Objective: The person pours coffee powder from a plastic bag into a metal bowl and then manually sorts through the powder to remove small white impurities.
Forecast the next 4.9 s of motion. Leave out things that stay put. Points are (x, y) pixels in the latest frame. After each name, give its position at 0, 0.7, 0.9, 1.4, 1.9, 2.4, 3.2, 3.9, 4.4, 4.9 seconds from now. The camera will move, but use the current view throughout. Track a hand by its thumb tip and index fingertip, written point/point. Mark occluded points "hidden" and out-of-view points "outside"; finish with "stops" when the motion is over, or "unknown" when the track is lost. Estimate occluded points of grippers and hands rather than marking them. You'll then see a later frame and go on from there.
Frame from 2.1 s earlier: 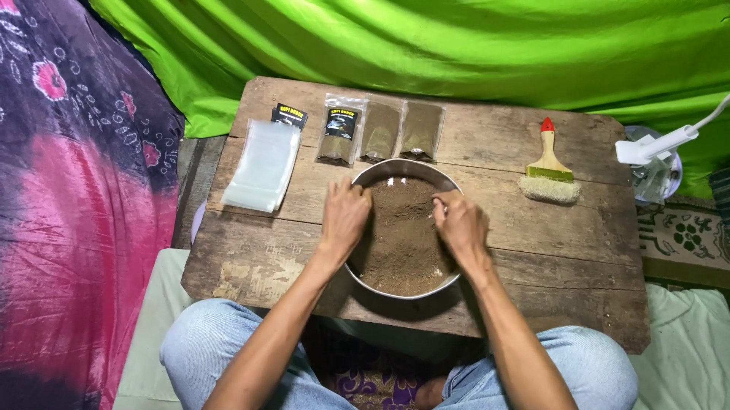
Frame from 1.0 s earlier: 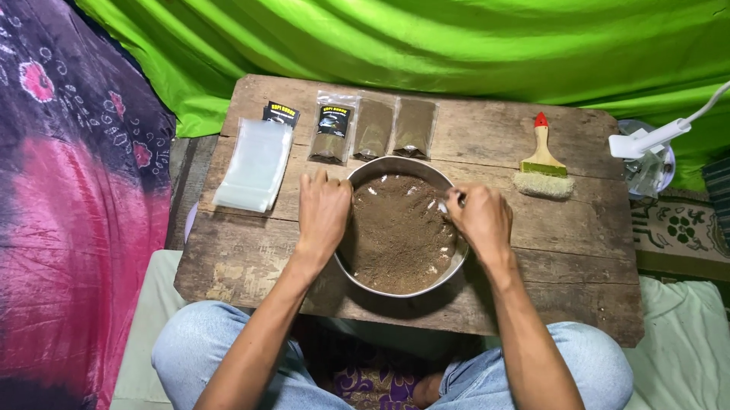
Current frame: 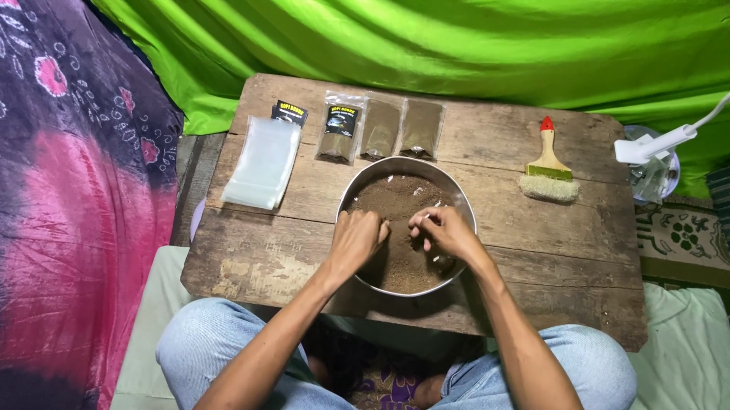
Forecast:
small metal spoon: (420, 222) (410, 228) (440, 245) (424, 223) (412, 224) (403, 239) (439, 210) (438, 208) (438, 206) (430, 198)
small metal spoon: (388, 230) (392, 240) (386, 234) (369, 218) (388, 231) (388, 239) (377, 210) hidden hidden (381, 196)
left hand: (387, 228)/(376, 237) (391, 231)/(381, 243) (365, 232)/(359, 241) (362, 223)/(361, 228) (385, 238)/(379, 240) (390, 238)/(383, 243) (375, 205)/(372, 212) (369, 195)/(367, 196) (376, 187)/(377, 190) (374, 194)/(377, 195)
right hand: (419, 221)/(413, 223) (420, 224)/(414, 223) (437, 236)/(434, 239) (434, 215)/(428, 219) (425, 218)/(417, 221) (408, 235)/(403, 238) (448, 204)/(439, 209) (442, 204)/(436, 206) (449, 189)/(436, 186) (442, 194)/(431, 195)

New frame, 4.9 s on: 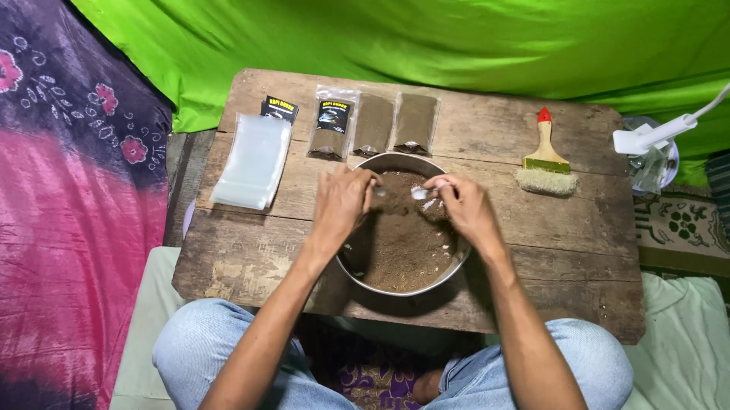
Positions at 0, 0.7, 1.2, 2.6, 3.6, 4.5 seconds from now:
small metal spoon: (427, 191) (440, 224) (441, 209) (429, 216) (433, 186) (403, 197)
small metal spoon: (378, 190) hidden hidden hidden hidden (393, 190)
left hand: (370, 188)/(373, 189) (350, 219)/(354, 223) (374, 224)/(370, 235) (364, 222)/(371, 220) (363, 186)/(371, 181) (385, 191)/(390, 193)
right hand: (439, 187)/(428, 189) (441, 222)/(440, 224) (442, 215)/(436, 217) (430, 220)/(427, 217) (445, 189)/(438, 185) (416, 200)/(407, 196)

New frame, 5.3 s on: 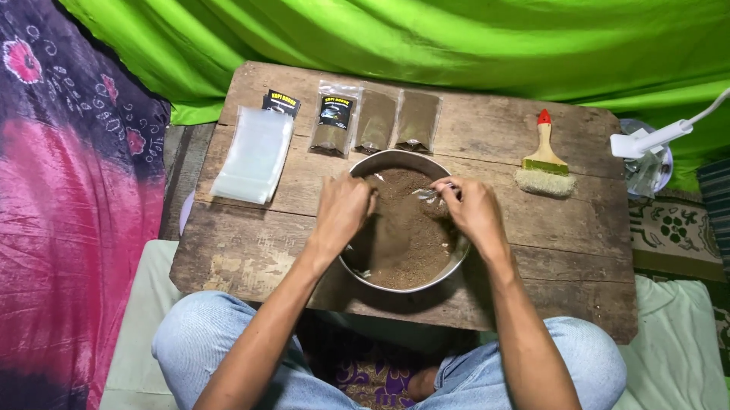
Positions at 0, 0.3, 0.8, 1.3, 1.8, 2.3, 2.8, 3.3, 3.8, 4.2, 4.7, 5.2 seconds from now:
small metal spoon: (429, 191) (411, 210) (419, 222) (424, 256) (445, 230) (442, 207) (438, 186) (427, 187) (417, 197) (410, 208) (413, 221) (414, 245)
small metal spoon: (374, 194) (373, 209) (372, 234) (370, 260) hidden hidden hidden (380, 185) (384, 204) (385, 216) (387, 232) (389, 247)
left hand: (369, 199)/(368, 201) (370, 215)/(369, 217) (372, 229)/(367, 235) (369, 244)/(370, 249) (353, 215)/(357, 219) (351, 201)/(359, 199) (365, 189)/(371, 190) (376, 185)/(379, 185) (376, 193)/(378, 193) (376, 210)/(379, 210) (385, 220)/(380, 222) (377, 243)/(377, 245)
right hand: (442, 192)/(434, 191) (416, 212)/(411, 213) (422, 220)/(418, 226) (426, 243)/(423, 247) (437, 226)/(440, 228) (441, 205)/(438, 203) (448, 185)/(438, 180) (441, 185)/(429, 180) (434, 195)/(423, 192) (418, 206)/(411, 205) (419, 214)/(411, 218) (417, 235)/(413, 239)

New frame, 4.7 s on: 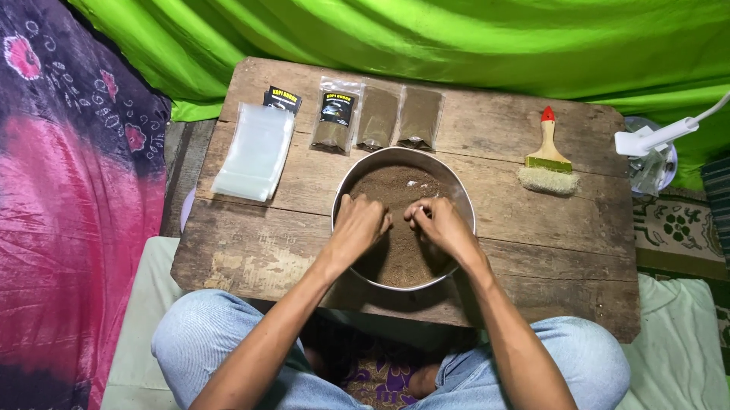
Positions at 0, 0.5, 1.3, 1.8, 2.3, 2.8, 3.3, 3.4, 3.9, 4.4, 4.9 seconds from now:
small metal spoon: (413, 221) (414, 245) (421, 213) (423, 207) (408, 218) (416, 206) (410, 200) (407, 202) (404, 204) (410, 174) (434, 197)
small metal spoon: (387, 231) (389, 246) (387, 216) (384, 207) (391, 219) (391, 208) (392, 214) (392, 216) (384, 206) (377, 196) (370, 187)
left hand: (384, 220)/(380, 222) (376, 243)/(377, 245) (388, 222)/(380, 226) (383, 207)/(378, 216) (390, 219)/(385, 223) (378, 207)/(384, 209) (383, 216)/(387, 209) (390, 220)/(389, 211) (380, 203)/(385, 204) (372, 178)/(376, 178) (362, 192)/(363, 191)
right hand: (419, 213)/(410, 218) (417, 235)/(413, 238) (434, 210)/(426, 210) (437, 204)/(430, 206) (418, 210)/(410, 213) (423, 204)/(416, 204) (419, 200)/(408, 195) (425, 200)/(413, 195) (416, 210)/(408, 205) (417, 186)/(410, 179) (440, 197)/(432, 192)

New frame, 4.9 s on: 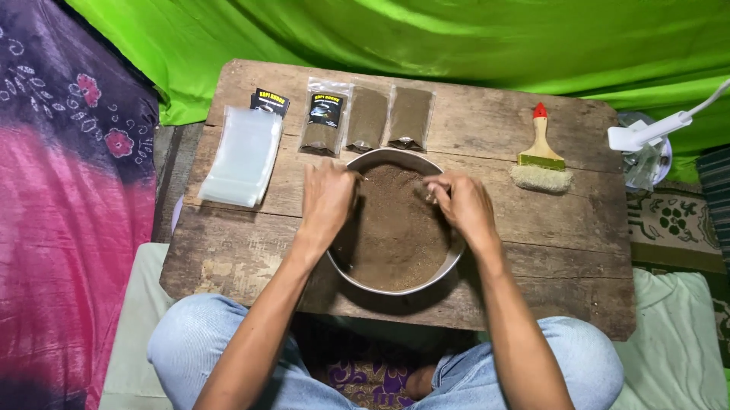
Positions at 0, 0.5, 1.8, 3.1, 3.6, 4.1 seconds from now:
small metal spoon: (425, 191) (388, 183) (403, 212) (428, 195) (403, 207) (385, 245)
small metal spoon: (360, 182) (380, 174) hidden (372, 199) (379, 213) (370, 245)
left hand: (353, 188)/(354, 187) (374, 183)/(376, 188) (355, 216)/(359, 216) (374, 207)/(369, 210) (376, 218)/(366, 222) (365, 233)/(365, 238)
right hand: (431, 192)/(423, 186) (394, 191)/(389, 188) (406, 213)/(403, 211) (434, 193)/(430, 193) (416, 207)/(408, 207) (395, 239)/(391, 239)

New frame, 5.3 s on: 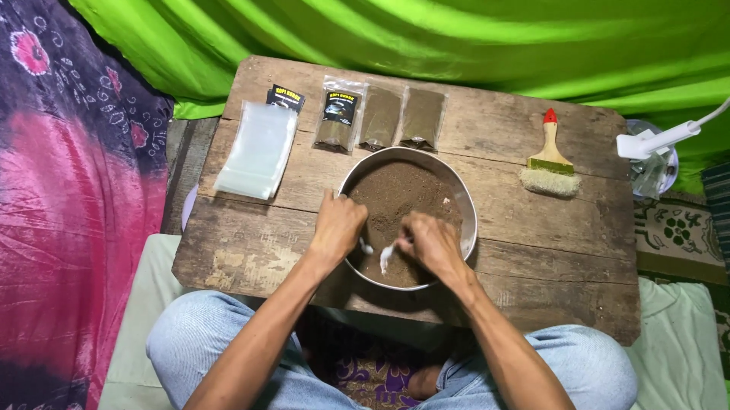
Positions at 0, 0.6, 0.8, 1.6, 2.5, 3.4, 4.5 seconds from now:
small metal spoon: (389, 253) (376, 254) (413, 209) (415, 260) (422, 219) (450, 237) (425, 190)
small metal spoon: (364, 245) (360, 240) (362, 197) (385, 268) (395, 224) hidden hidden
left hand: (347, 224)/(354, 225) (345, 212)/(353, 214) (343, 194)/(352, 192) (378, 257)/(377, 253) (383, 223)/(388, 215) (339, 219)/(347, 221) (354, 191)/(359, 189)
right hand: (403, 243)/(407, 242) (393, 246)/(396, 246) (421, 216)/(427, 216) (432, 252)/(434, 249) (428, 221)/(434, 221) (450, 221)/(449, 235) (429, 195)/(423, 189)

